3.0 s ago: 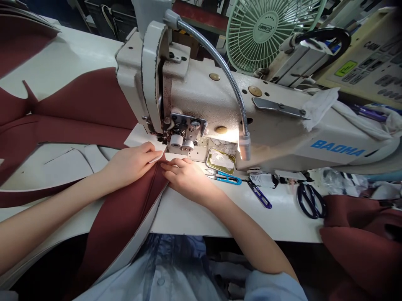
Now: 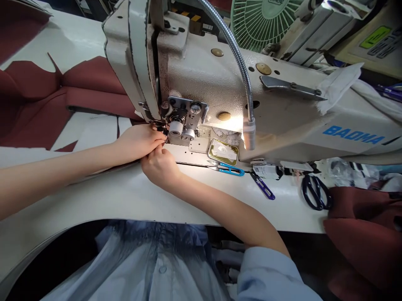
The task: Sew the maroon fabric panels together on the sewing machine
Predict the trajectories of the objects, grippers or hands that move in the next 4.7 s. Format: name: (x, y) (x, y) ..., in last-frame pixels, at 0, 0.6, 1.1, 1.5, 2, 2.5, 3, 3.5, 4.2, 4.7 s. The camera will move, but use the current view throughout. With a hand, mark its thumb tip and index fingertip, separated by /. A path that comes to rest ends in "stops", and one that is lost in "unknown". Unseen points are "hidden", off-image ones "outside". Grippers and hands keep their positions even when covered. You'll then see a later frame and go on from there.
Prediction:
large maroon fabric cover with white backing: (66, 117) (67, 117) (70, 117) (69, 116) (67, 115) (63, 113) (60, 108) (59, 98) (56, 93) (53, 91)
right hand: (150, 157)/(149, 154) (150, 160)/(150, 159) (150, 160)/(149, 157) (149, 162)/(147, 168) (117, 183)/(117, 188) (129, 193)/(128, 194) (145, 188)/(143, 184) (150, 181)/(146, 172) (151, 176)/(147, 164) (152, 173)/(147, 160)

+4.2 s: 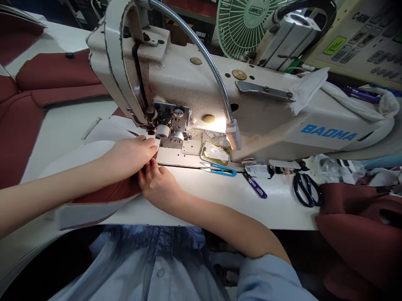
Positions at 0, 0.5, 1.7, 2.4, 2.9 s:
large maroon fabric cover with white backing: (47, 100) (44, 99) (39, 93) (41, 91) (41, 90)
left hand: (146, 153)/(148, 156) (138, 153)/(145, 156) (145, 151)/(148, 152) stops
right hand: (144, 179)/(140, 167) (144, 176)/(140, 163) (150, 177)/(143, 167) (150, 169)/(148, 167) (148, 170)/(144, 161)

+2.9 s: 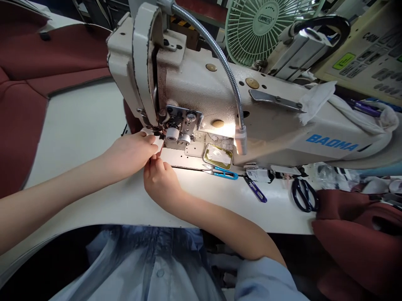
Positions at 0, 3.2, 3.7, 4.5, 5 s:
large maroon fabric cover with white backing: (47, 86) outside (28, 125) (23, 153) (9, 148)
left hand: (147, 151)/(148, 156) outside (40, 109)/(17, 116) (137, 106)/(131, 86) (124, 149)/(140, 143)
right hand: (151, 170)/(146, 162) (160, 154)/(154, 148) (159, 156)/(153, 150) (148, 168)/(135, 155) (136, 168)/(124, 159)

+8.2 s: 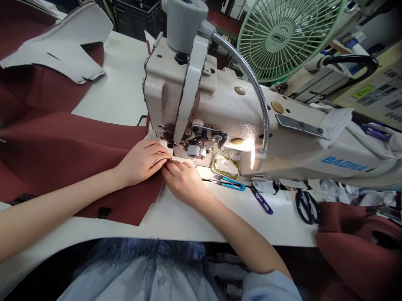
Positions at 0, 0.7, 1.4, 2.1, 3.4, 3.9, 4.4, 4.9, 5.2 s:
large maroon fabric cover with white backing: (69, 142) (78, 128) (82, 117) (84, 119) (82, 119) (83, 117) (83, 119) (79, 117) (79, 114)
left hand: (165, 159)/(171, 157) (159, 154)/(169, 156) (160, 147)/(169, 152) (163, 147)/(168, 151) (162, 146)/(165, 151) (163, 147)/(161, 154) (161, 148)/(159, 156) (162, 152)/(166, 155) (162, 153)/(164, 156)
right hand: (166, 172)/(162, 168) (163, 174)/(158, 165) (160, 179)/(157, 172) (163, 171)/(158, 163) (165, 169)/(160, 159) (165, 169)/(160, 158) (162, 171)/(155, 164) (163, 168)/(156, 161) (163, 169)/(158, 158)

